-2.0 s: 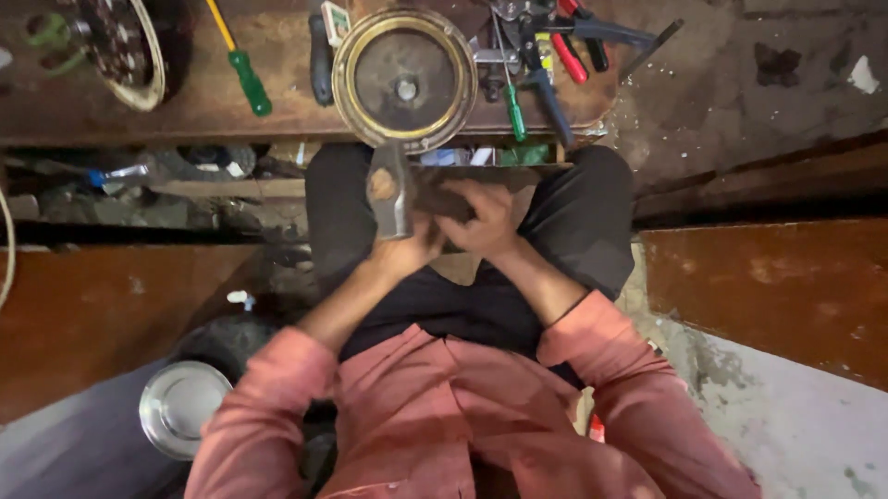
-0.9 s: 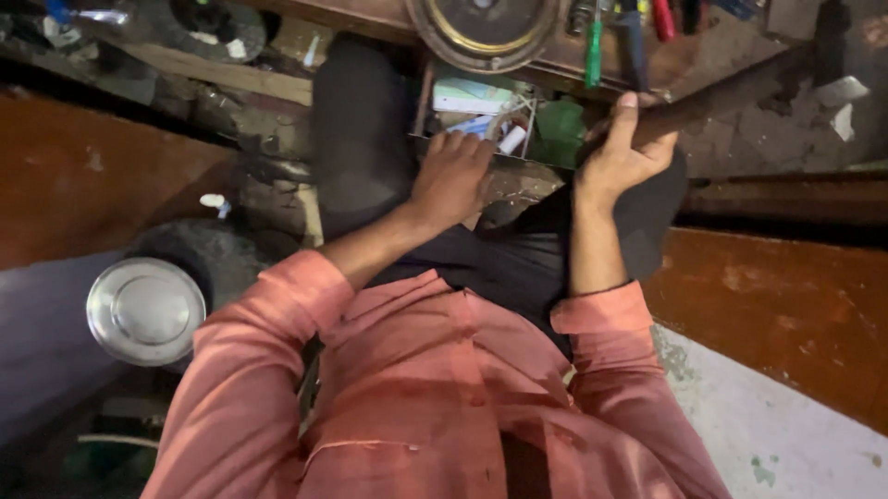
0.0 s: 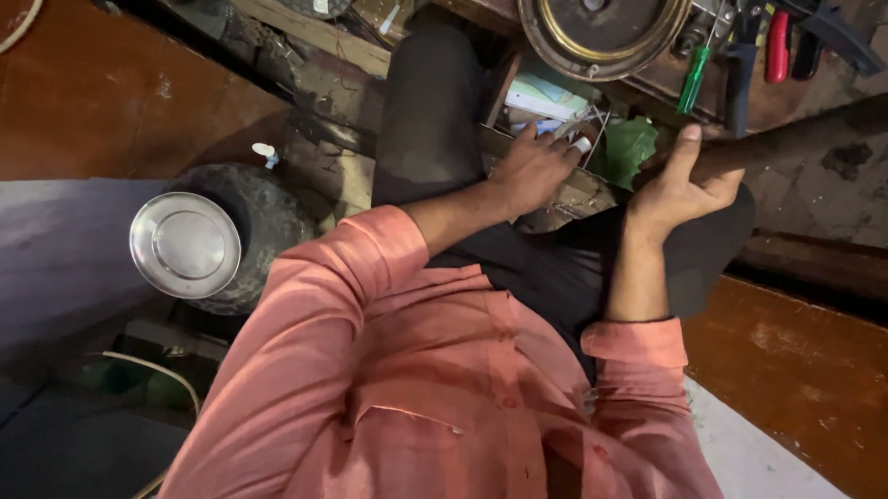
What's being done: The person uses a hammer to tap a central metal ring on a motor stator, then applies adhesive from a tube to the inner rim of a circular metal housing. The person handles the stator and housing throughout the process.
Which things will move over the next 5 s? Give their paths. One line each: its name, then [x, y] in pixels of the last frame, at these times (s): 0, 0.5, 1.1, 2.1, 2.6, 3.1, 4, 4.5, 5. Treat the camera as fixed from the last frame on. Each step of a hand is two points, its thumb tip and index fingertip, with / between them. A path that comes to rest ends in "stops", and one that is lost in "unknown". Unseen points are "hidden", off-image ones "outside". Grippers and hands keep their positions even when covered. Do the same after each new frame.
wooden-handled hammer: [812, 134] [771, 124] [766, 135] [739, 111] [772, 129] [771, 107] [756, 91] [761, 87] [767, 90]
left hand: [558, 170]/[572, 151] [552, 178]/[579, 139] [506, 187]/[515, 138] [516, 187]/[530, 144] [518, 185]/[529, 139] [525, 154]/[524, 135] [535, 150]/[538, 130] [543, 148]/[544, 127] [535, 153]/[542, 130]
right hand: [696, 128]/[705, 132] [680, 121]/[690, 123] [664, 135]/[673, 141] [633, 128]/[638, 139] [659, 126]/[665, 130] [657, 118]/[665, 121] [658, 103]/[670, 109] [654, 105]/[664, 109] [651, 109]/[660, 119]

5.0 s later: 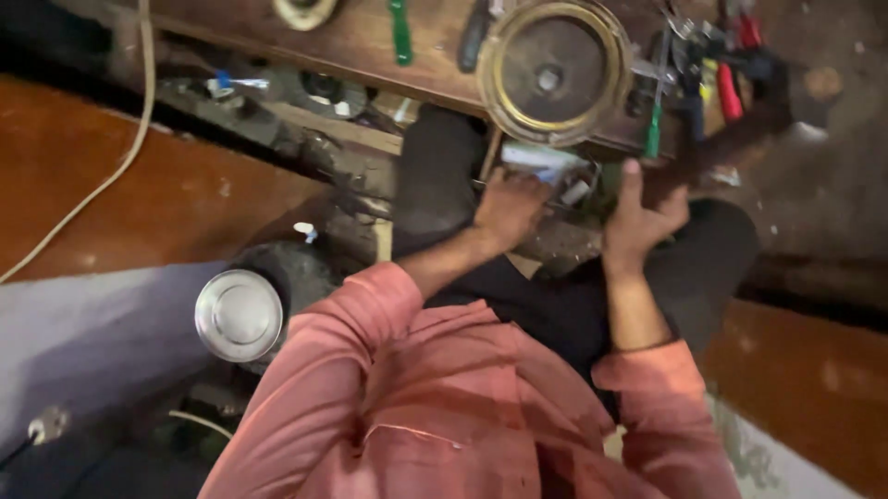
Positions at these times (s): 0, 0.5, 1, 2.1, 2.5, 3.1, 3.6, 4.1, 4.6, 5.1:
wooden-handled hammer: [735, 139] [717, 142] [707, 125] [629, 70] [610, 63] [626, 42] stops
small white glue bottle: hidden hidden hidden hidden hidden hidden [451, 125] [470, 147] [466, 152] [469, 159]
left hand: [544, 210]/[548, 190] [535, 216]/[543, 195] [551, 204]/[547, 196] [227, 36]/[169, 25] unknown
right hand: [635, 164]/[645, 172] [626, 171]/[633, 174] [620, 167]/[632, 169] [640, 144]/[671, 99] [625, 150]/[670, 114] [617, 152]/[655, 123] [478, 176]/[495, 131] [487, 170]/[485, 147] [719, 74]/[730, 56] [737, 67]/[757, 58]

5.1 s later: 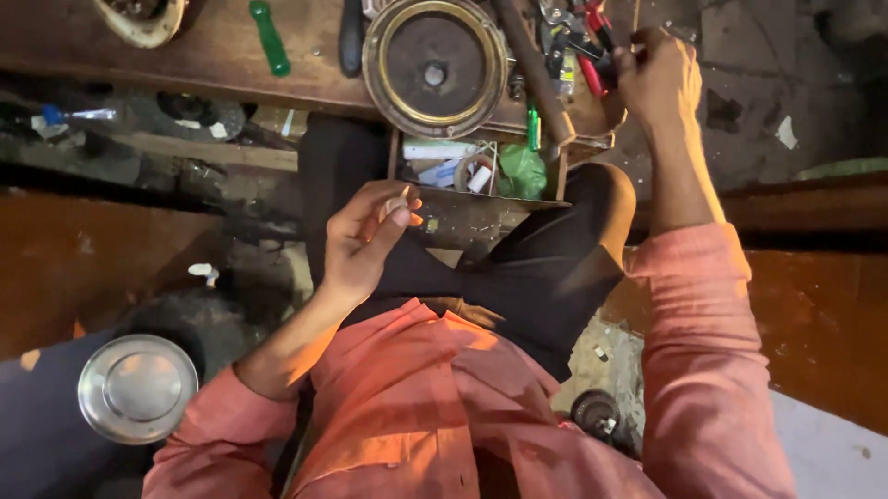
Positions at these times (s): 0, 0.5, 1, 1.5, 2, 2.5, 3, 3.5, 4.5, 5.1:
small white glue bottle: [393, 208] [407, 214] [403, 215] [404, 224] [373, 239] [368, 239] [382, 241] [383, 241] [379, 237] [375, 235]
red and black handled pliers: [597, 39] [601, 37] outside [616, 136] [513, 236] [511, 243] [510, 250] [510, 253] [504, 243] [501, 243]
dark-handled wire stripper: [572, 35] [579, 53] [534, 59] stops
left hand: [404, 215]/[411, 189] [415, 223]/[419, 199] [415, 224]/[419, 198] [424, 229]/[429, 203] [420, 260]/[410, 238] [419, 264]/[407, 240] [424, 259]/[416, 238] [424, 256]/[416, 237] [420, 250]/[412, 233] [419, 247]/[411, 232]
right hand: [620, 50]/[635, 38] [612, 46]/[621, 32] outside/[674, 4] [588, 181]/[604, 142] [529, 254]/[534, 223] [525, 259]/[523, 222] [522, 273]/[524, 240] [521, 275]/[525, 244] [497, 260]/[513, 227] [482, 259]/[512, 227]

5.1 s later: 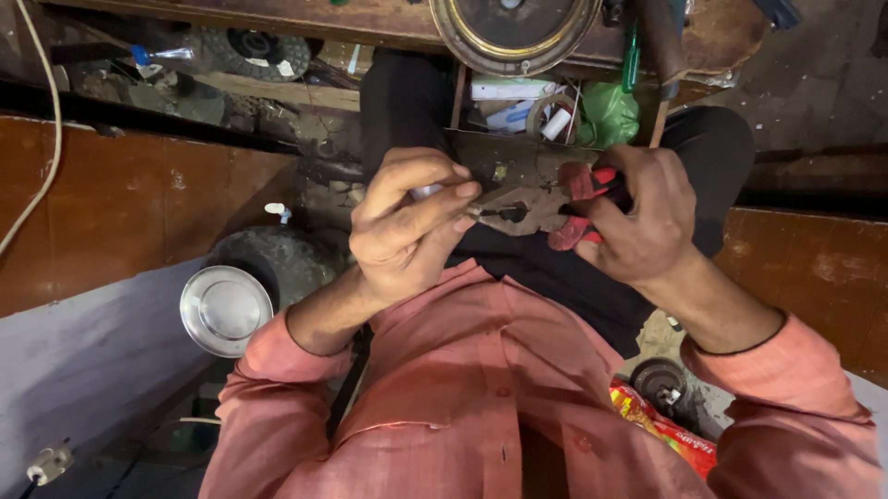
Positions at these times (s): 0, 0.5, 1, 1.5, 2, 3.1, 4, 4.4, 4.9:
small white glue bottle: [430, 191] [408, 209] [399, 234] [454, 183] [499, 154] [580, 102] [616, 95] [575, 83] [591, 68]
red and black handled pliers: [569, 208] [745, 44] outside outside stops
round metal housing with brass rim: [513, 8] [513, 8] [513, 8] [513, 8] [513, 8] outside [540, 75] [473, 126] [476, 127]
left hand: [477, 207]/[470, 192] [448, 245]/[439, 230] [437, 270]/[429, 249] [453, 177]/[453, 146] [493, 156]/[502, 121] [510, 23]/[506, 23] [465, 146]/[450, 73] [384, 146]/[440, 107] [414, 130]/[467, 101]
right hand: [544, 223]/[584, 189] [710, 80]/[724, 68] outside outside [499, 181]/[499, 131] [577, 120]/[588, 88] [612, 120]/[649, 74] [590, 102]/[576, 72] [593, 87]/[597, 57]

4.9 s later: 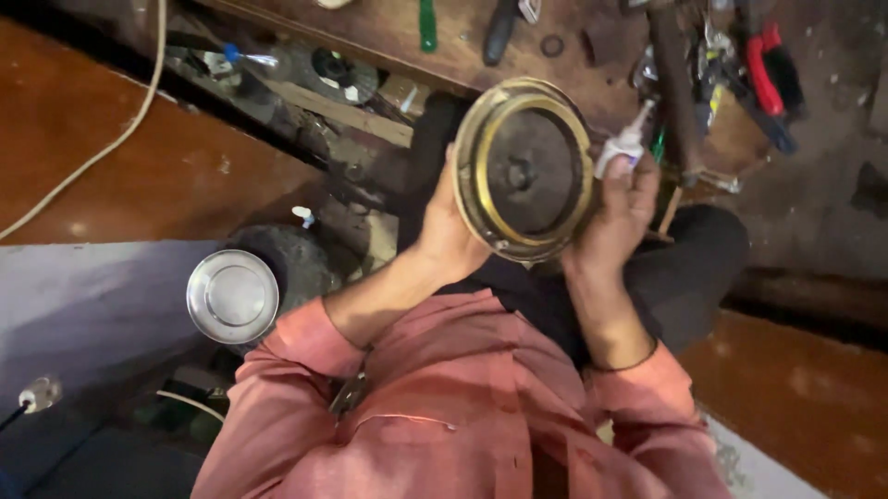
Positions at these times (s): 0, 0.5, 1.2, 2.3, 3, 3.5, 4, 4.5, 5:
small white glue bottle: [623, 148] [604, 163] [605, 196] [570, 243] [557, 258] [560, 252] [560, 252] [552, 251] [548, 254]
round metal housing with brass rim: [522, 171] [516, 180] [511, 216] [497, 254] [505, 258] [505, 253] stops
left hand: [456, 159]/[508, 147] [455, 155]/[531, 150] [445, 155]/[535, 142] [498, 238]/[537, 238] [510, 179]/[540, 204] [507, 197]/[538, 187] [512, 209]/[533, 177] [514, 202]/[541, 176] [516, 202]/[545, 177]
right hand: [622, 164]/[630, 140] [604, 181]/[608, 159] [604, 211]/[623, 189] [566, 259]/[586, 200] [547, 270]/[577, 213] [549, 267]/[576, 215] [552, 264]/[580, 219] [540, 260]/[560, 222] [535, 264]/[553, 230]

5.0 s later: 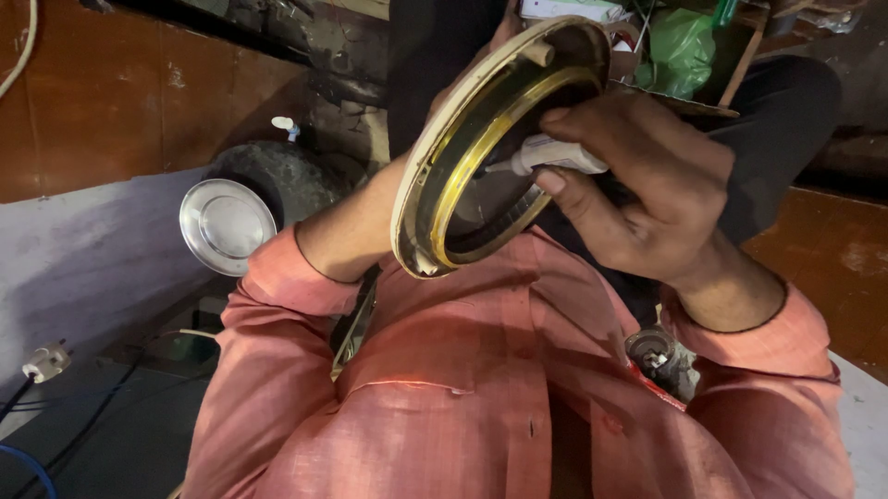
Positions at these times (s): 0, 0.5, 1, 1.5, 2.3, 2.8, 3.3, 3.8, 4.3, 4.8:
small white glue bottle: [552, 155] [551, 159] [547, 160] [543, 161] [550, 161] [547, 161] [544, 163] [542, 159] [544, 152] [529, 147]
left hand: [508, 82]/[546, 38] [501, 71]/[554, 43] [504, 60]/[552, 44] [503, 48]/[555, 47] [508, 45]/[565, 61] [510, 46]/[566, 58] [503, 35]/[567, 47] [509, 59]/[561, 48] [477, 181]/[501, 159] [494, 151]/[520, 144]
right hand: [536, 172]/[558, 118] [536, 170]/[555, 119] [535, 174]/[554, 123] [533, 178]/[553, 129] [539, 174]/[557, 130] [537, 174]/[554, 126] [530, 174]/[549, 135] [531, 168]/[552, 137] [534, 164]/[556, 138] [528, 162]/[539, 138]

